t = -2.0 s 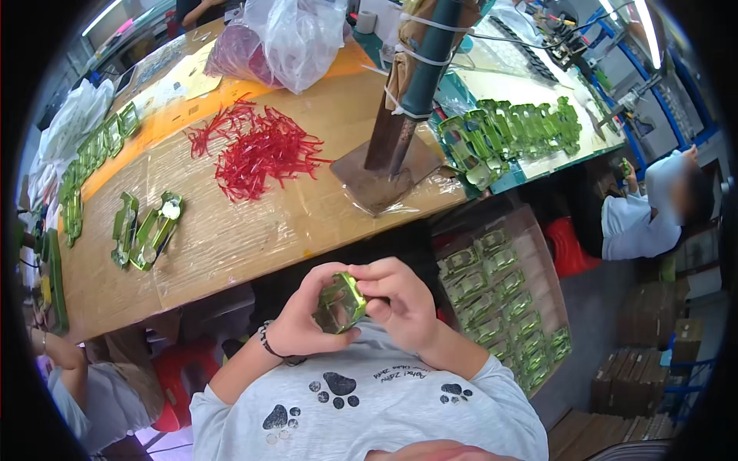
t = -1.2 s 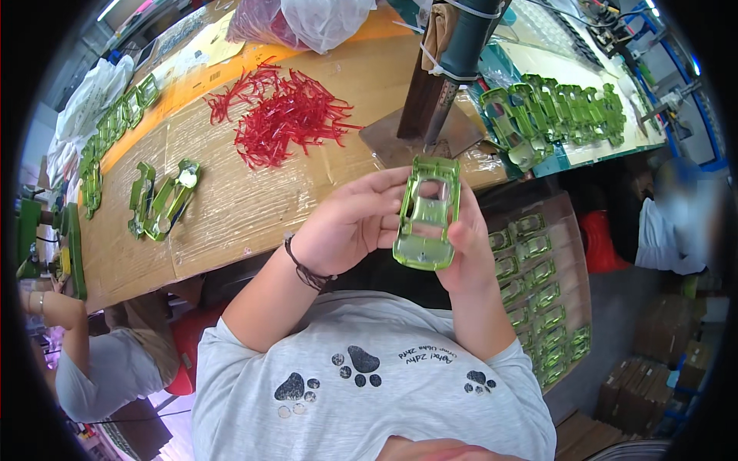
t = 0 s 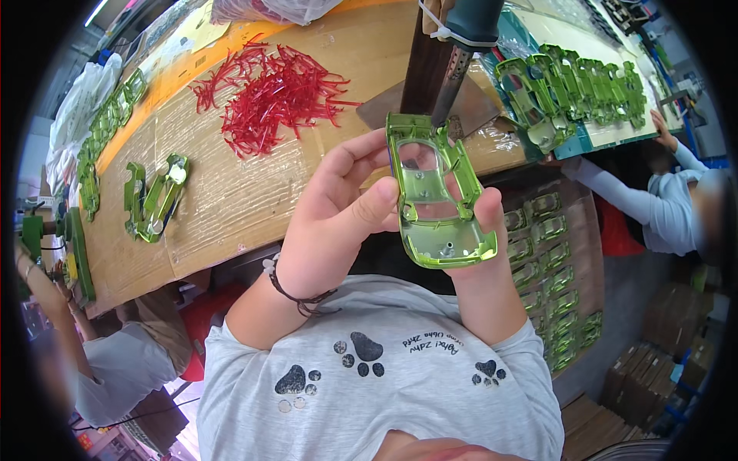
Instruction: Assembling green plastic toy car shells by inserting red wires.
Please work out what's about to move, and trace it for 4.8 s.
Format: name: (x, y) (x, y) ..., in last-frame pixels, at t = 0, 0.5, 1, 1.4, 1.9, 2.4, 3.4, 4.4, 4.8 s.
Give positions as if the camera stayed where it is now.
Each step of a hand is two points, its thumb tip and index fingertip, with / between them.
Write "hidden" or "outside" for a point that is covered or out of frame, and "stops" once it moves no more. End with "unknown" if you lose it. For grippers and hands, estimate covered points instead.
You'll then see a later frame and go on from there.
green toy car shell: (438, 194) (435, 219) (560, 289) (587, 316) hidden hidden hidden hidden hidden
green toy car shell: hidden hidden hidden hidden (124, 195) (126, 189) (196, 182) (244, 354) (261, 378)
green toy car shell: (164, 198) (164, 198) (164, 198) (167, 193) (193, 176) (168, 179) stops
green toy car shell: (135, 198) (135, 198) (135, 198) (136, 174) (161, 163) (150, 172) stops
thin red plastic strip: hidden hidden hidden hidden hidden hidden (321, 127) (329, 244) (335, 311)
left hand: (388, 176)/(389, 135) (383, 224)/(393, 177) (135, 197)/(122, 189) (145, 201)/(133, 191) (179, 204)/(167, 175) (131, 206)/(109, 201) (225, 215)/(210, 201) (325, 375)/(245, 375) (330, 404)/(257, 412)
right hand: (496, 187)/(420, 132) (482, 213)/(428, 166) (568, 291)/(563, 287) (587, 326)/(582, 318) (506, 256)/(503, 249) (316, 148)/(313, 138) (328, 138)/(332, 132) (350, 260)/(333, 235) (345, 310)/(321, 303)

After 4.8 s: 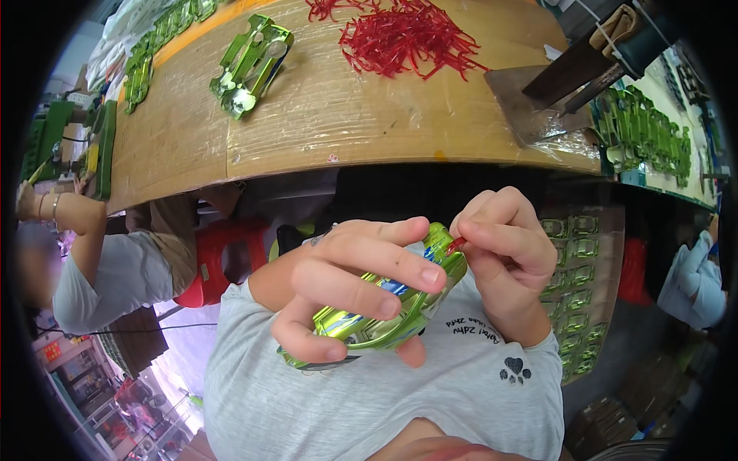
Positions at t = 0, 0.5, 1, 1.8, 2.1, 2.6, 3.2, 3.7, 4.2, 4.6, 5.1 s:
green toy car shell: (378, 300) (375, 300) (391, 279) (426, 291) (418, 242) (475, 240) (463, 220) (472, 242) (469, 235) (470, 230) (473, 226)
thin red plastic strip: (455, 244) (451, 249) (451, 237) (469, 277) (460, 198) (470, 217) (480, 236) hidden hidden hidden hidden
left hand: (423, 349)/(339, 349) (428, 345)/(344, 356) (437, 323)/(354, 322) (452, 301)/(389, 349) (455, 283)/(379, 289) (469, 231)/(490, 263) (469, 287)/(495, 185) (463, 264)/(493, 210) (449, 242)/(478, 209) (451, 239)/(479, 203) (457, 237)/(477, 199)
right hand: (456, 247)/(454, 229) (453, 255)/(452, 243) (456, 244)/(456, 229) (469, 280)/(471, 268) (479, 255)/(468, 203) (492, 208)/(494, 176) (467, 263)/(487, 220) (501, 253)/(510, 228) (487, 227)/(492, 210) (489, 223)/(494, 205) (493, 233)/(489, 204)

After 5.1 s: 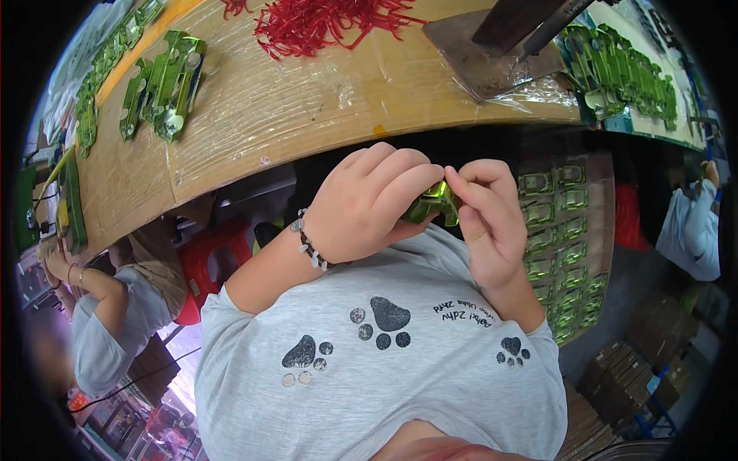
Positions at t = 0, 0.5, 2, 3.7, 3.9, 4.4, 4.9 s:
green toy car shell: (434, 203) (451, 199) (525, 118) (589, 271) (593, 271) hidden hidden
green toy car shell: (181, 89) (181, 89) (181, 89) (181, 89) (181, 89) (200, 84) (253, 100)
green toy car shell: (163, 77) (163, 77) (163, 77) (163, 77) (163, 77) (178, 67) (231, 57)
green toy car shell: (135, 99) (135, 99) (135, 99) (135, 99) (141, 65) (121, 83) (175, 62)
left hand: (422, 215)/(433, 172) (489, 243)/(474, 154) (499, 96)/(486, 63) (146, 98)/(137, 90) (150, 100)/(146, 93) (196, 93)/(159, 80) (262, 93)/(211, 56)
right hand: (458, 208)/(448, 176) (431, 300)/(490, 158) (586, 111)/(507, 72) (593, 276)/(593, 275) (593, 281)/(589, 281) (501, 192)/(495, 189) (371, 59)/(375, 46)

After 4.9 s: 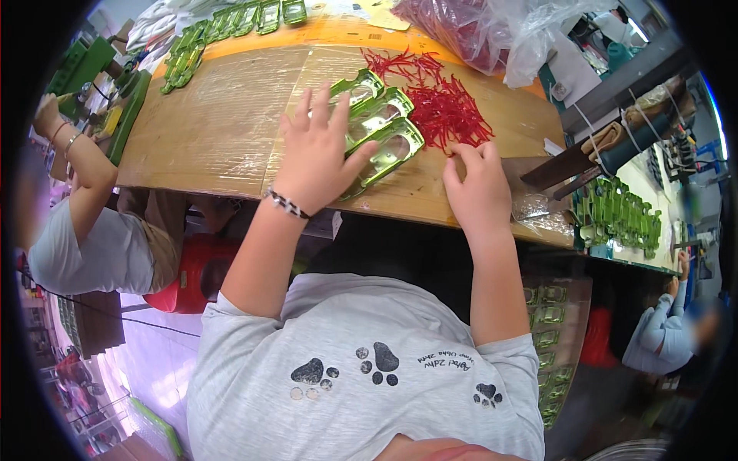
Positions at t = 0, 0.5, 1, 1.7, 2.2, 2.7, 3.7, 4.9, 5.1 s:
green toy car shell: (383, 158) (392, 158) (426, 250) (442, 253) (445, 274) (449, 271) (458, 262) stops
thin red plastic strip: hidden (466, 165) (463, 198) (463, 234) (498, 279) (497, 275) (491, 251) (496, 262) (493, 265)
left hand: (375, 153)/(352, 100) (395, 184)/(378, 124) (424, 262)/(439, 206) (420, 264)/(447, 220) (429, 284)/(462, 240) (445, 301)/(468, 241) (454, 299)/(474, 231) (451, 304)/(480, 237) (448, 307)/(477, 240)
right hand: (454, 167)/(459, 158) (465, 184)/(468, 179) (470, 216)/(473, 198) (478, 260)/(483, 232) (483, 260)/(495, 248) (481, 269)/(489, 256) (494, 282)/(495, 261) (499, 290)/(501, 268) (492, 293)/(496, 271)

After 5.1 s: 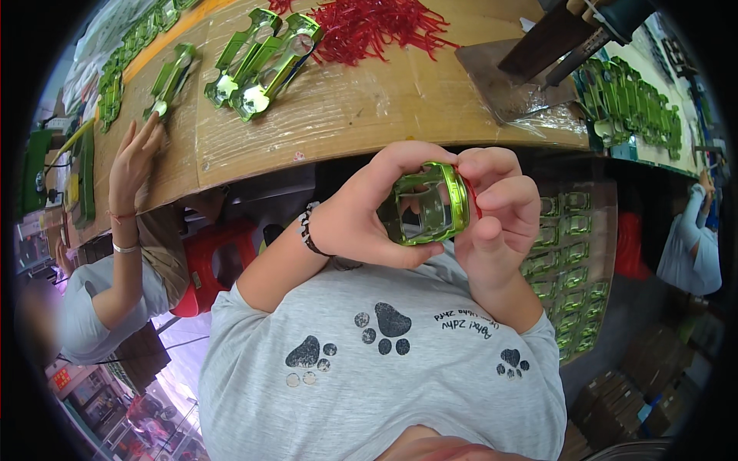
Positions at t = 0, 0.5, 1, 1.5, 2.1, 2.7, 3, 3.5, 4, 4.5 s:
green toy car shell: (426, 204) (421, 196) (435, 173) (544, 158) (568, 151) (540, 140) (545, 143) (555, 235) (586, 280) (600, 266)
thin red plastic strip: (473, 196) (460, 187) hidden hidden hidden hidden hidden hidden hidden hidden
left hand: (431, 255)/(448, 161) (431, 249)/(443, 156) (460, 217)/(444, 139) (508, 122)/(520, 116) (539, 119)/(542, 96) (512, 115)/(509, 81) (510, 116)/(506, 75) (496, 251)/(532, 224) (616, 455)/outside unknown
right hand: (478, 238)/(480, 202) (465, 227)/(468, 199) (401, 242)/(475, 154) (587, 176)/(534, 121) (625, 165)/(551, 106) (599, 148)/(521, 95) (609, 152)/(524, 90) (584, 254)/(555, 206) (589, 285)/(586, 273) (594, 282)/(588, 276)

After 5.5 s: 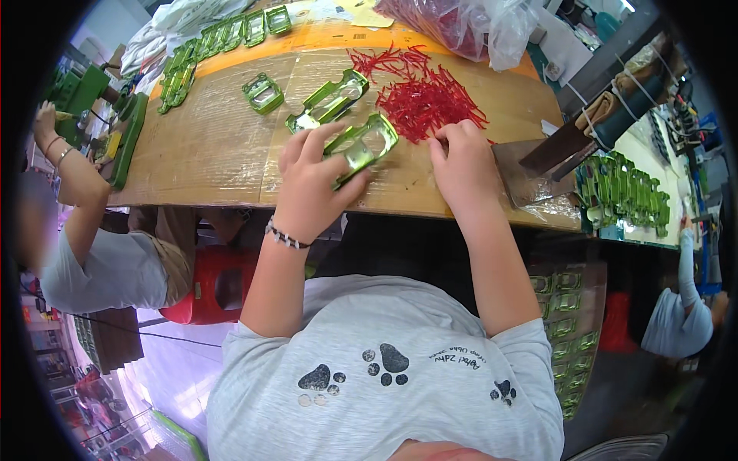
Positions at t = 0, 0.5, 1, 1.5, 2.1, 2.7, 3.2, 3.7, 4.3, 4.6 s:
green toy car shell: (360, 150) (385, 220) (409, 240) (425, 248) (426, 245) (442, 249) (487, 266) (540, 229) (557, 224) (545, 219)
thin red plastic strip: hidden (437, 151) (432, 212) (442, 226) (445, 226) (466, 241) hidden hidden hidden hidden
left hand: (358, 176)/(348, 163) (397, 260)/(388, 183) (408, 267)/(412, 203) (414, 263)/(423, 225) (411, 264)/(419, 223) (442, 281)/(454, 220) (496, 272)/(493, 231) (526, 209)/(534, 196) (537, 192)/(541, 187) (530, 192)/(535, 185)
right hand: (437, 146)/(442, 144) (454, 162)/(460, 159) (447, 217)/(449, 193) (457, 239)/(459, 226) (460, 252)/(459, 233) (476, 248)/(467, 220) (466, 298)/(516, 228) (567, 244)/(542, 201) (594, 239)/(552, 198) (577, 229)/(543, 191)

